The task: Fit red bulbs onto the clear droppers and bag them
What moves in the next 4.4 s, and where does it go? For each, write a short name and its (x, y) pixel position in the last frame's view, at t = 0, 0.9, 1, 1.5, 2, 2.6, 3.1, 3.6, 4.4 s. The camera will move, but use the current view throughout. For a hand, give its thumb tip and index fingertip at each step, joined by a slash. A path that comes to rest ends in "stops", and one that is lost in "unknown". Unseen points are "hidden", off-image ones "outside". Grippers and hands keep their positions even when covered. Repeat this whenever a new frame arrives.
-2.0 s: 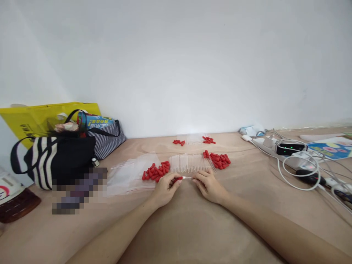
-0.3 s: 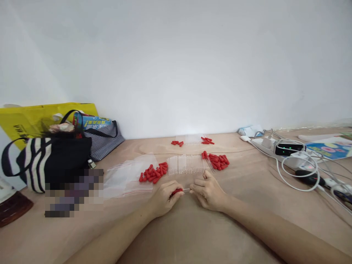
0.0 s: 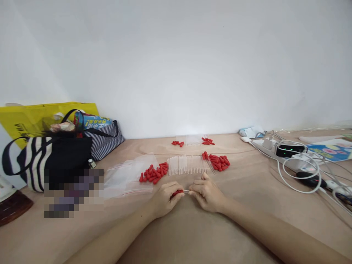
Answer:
red rubber bulb: (178, 191) (206, 154) stops
clear dropper tube: (187, 191) (209, 163) (208, 163) hidden hidden hidden hidden (210, 166) (210, 166)
left hand: (183, 192)/(183, 196) (178, 188)/(180, 184) (179, 187)/(181, 185) (179, 188)/(181, 187) (179, 188)/(182, 187) (179, 188)/(181, 188) (179, 188)/(181, 188) (179, 188)/(181, 188) (163, 165)/(160, 168)
right hand: (191, 190)/(192, 196) (210, 160)/(209, 160) (209, 161)/(208, 161) (208, 163)/(207, 165) (210, 166)/(210, 168) (209, 163)/(209, 166) (210, 165)/(209, 164) (218, 178)/(220, 181) (198, 187)/(199, 192)

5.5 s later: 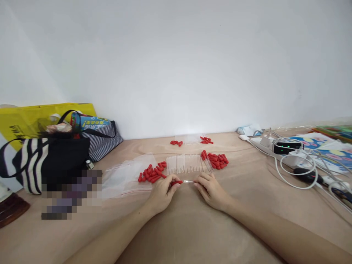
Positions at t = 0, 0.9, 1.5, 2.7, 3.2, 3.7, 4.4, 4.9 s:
red rubber bulb: (177, 182) (179, 188) (179, 191) (207, 153) stops
clear dropper tube: (189, 182) (188, 188) (188, 191) (210, 161) (210, 162) stops
red rubber bulb: hidden hidden hidden hidden hidden hidden (215, 158) (197, 167)
left hand: (178, 184)/(179, 184) (183, 189)/(184, 193) (184, 192)/(186, 197) (177, 191)/(180, 189) (178, 191)/(181, 189) (180, 174)/(182, 182) (176, 181)/(182, 177) (177, 183)/(181, 184)
right hand: (196, 184)/(192, 186) (195, 190)/(191, 193) (193, 191)/(190, 196) (208, 160)/(208, 161) (206, 165)/(207, 169) (178, 182)/(180, 186) (215, 159)/(214, 160) (202, 167)/(199, 164)

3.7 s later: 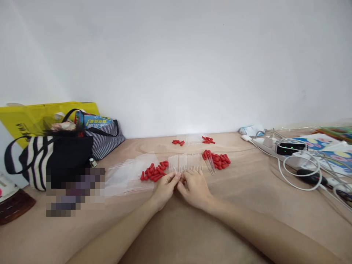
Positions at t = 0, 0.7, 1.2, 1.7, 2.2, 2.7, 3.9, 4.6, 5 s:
red rubber bulb: hidden (216, 157) (198, 166) (192, 178) (193, 182) (195, 187) (194, 184) (194, 184) (193, 170)
clear dropper tube: (180, 175) (181, 178) (182, 179) (183, 180) (185, 182) (187, 187) (185, 185) (186, 185) (184, 177)
left hand: (181, 173)/(184, 181) (178, 181)/(184, 176) (179, 182)/(182, 183) (179, 183)/(183, 182) (180, 185)/(187, 182) (181, 189)/(187, 188) (182, 187)/(183, 189) (182, 188)/(185, 188) (180, 183)/(182, 179)
right hand: (180, 181)/(182, 185) (217, 159)/(216, 159) (204, 167)/(201, 163) (193, 183)/(187, 179) (190, 185)/(186, 188) (193, 190)/(188, 190) (192, 187)/(189, 186) (194, 186)/(189, 185) (190, 177)/(190, 173)

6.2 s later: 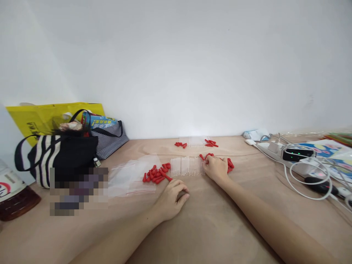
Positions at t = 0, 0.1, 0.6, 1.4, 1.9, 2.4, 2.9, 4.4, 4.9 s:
red rubber bulb: hidden hidden hidden hidden (170, 180) (171, 182) (179, 190) (182, 191) (183, 194)
clear dropper tube: hidden hidden hidden hidden (204, 170) (200, 179) (199, 181) (193, 190) (192, 193)
left hand: (186, 195)/(189, 196) (186, 195)/(189, 196) (187, 195)/(189, 196) (187, 195)/(189, 196) (170, 176)/(171, 176) (172, 182)/(176, 186) (185, 193)/(181, 183) (186, 190)/(188, 194) (188, 194)/(188, 198)
right hand: (206, 162)/(208, 163) (206, 162)/(208, 163) (206, 164)/(206, 165) (203, 164)/(207, 166) (206, 171)/(205, 172) (208, 183)/(203, 185) (206, 182)/(203, 185) (203, 191)/(195, 191) (201, 194)/(194, 196)

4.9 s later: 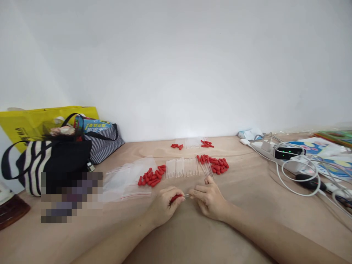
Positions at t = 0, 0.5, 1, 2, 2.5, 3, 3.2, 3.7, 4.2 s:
red rubber bulb: (178, 197) (182, 187) (203, 155) (207, 158) stops
clear dropper tube: (187, 196) (191, 187) (208, 166) hidden hidden (211, 169) stops
red rubber bulb: hidden hidden hidden hidden hidden hidden (156, 172) (177, 191) (177, 183)
left hand: (184, 196)/(184, 201) (180, 197)/(180, 182) (178, 197)/(180, 195) (178, 197)/(180, 196) (171, 186)/(172, 185) (158, 171)/(154, 175) (159, 170)/(158, 174) (179, 193)/(182, 192) (177, 187)/(181, 183)
right hand: (196, 196)/(189, 199) (197, 186)/(194, 187) (212, 164)/(208, 160) (200, 168)/(202, 170) (202, 169)/(202, 173) (204, 190)/(207, 194) (200, 193)/(204, 193) (195, 191)/(198, 192) (199, 186)/(198, 189)

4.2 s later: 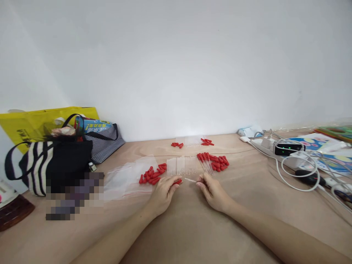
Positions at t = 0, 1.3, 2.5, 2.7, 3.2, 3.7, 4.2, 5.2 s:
red rubber bulb: (178, 181) (178, 185) (180, 195) (181, 195) (180, 191) (205, 152) (206, 155) hidden
clear dropper tube: (191, 180) (189, 185) (190, 193) (190, 194) (189, 190) (210, 162) (209, 163) hidden
left hand: (178, 184)/(181, 181) (181, 186)/(183, 188) (184, 195)/(186, 198) (185, 196)/(187, 198) (184, 192)/(185, 193) (179, 192)/(178, 195) stops
right hand: (200, 183)/(199, 186) (197, 188)/(193, 191) (201, 193)/(196, 196) (199, 193)/(196, 198) (195, 192)/(192, 192) (212, 163)/(211, 159) (207, 161)/(208, 161) (198, 162)/(199, 165)

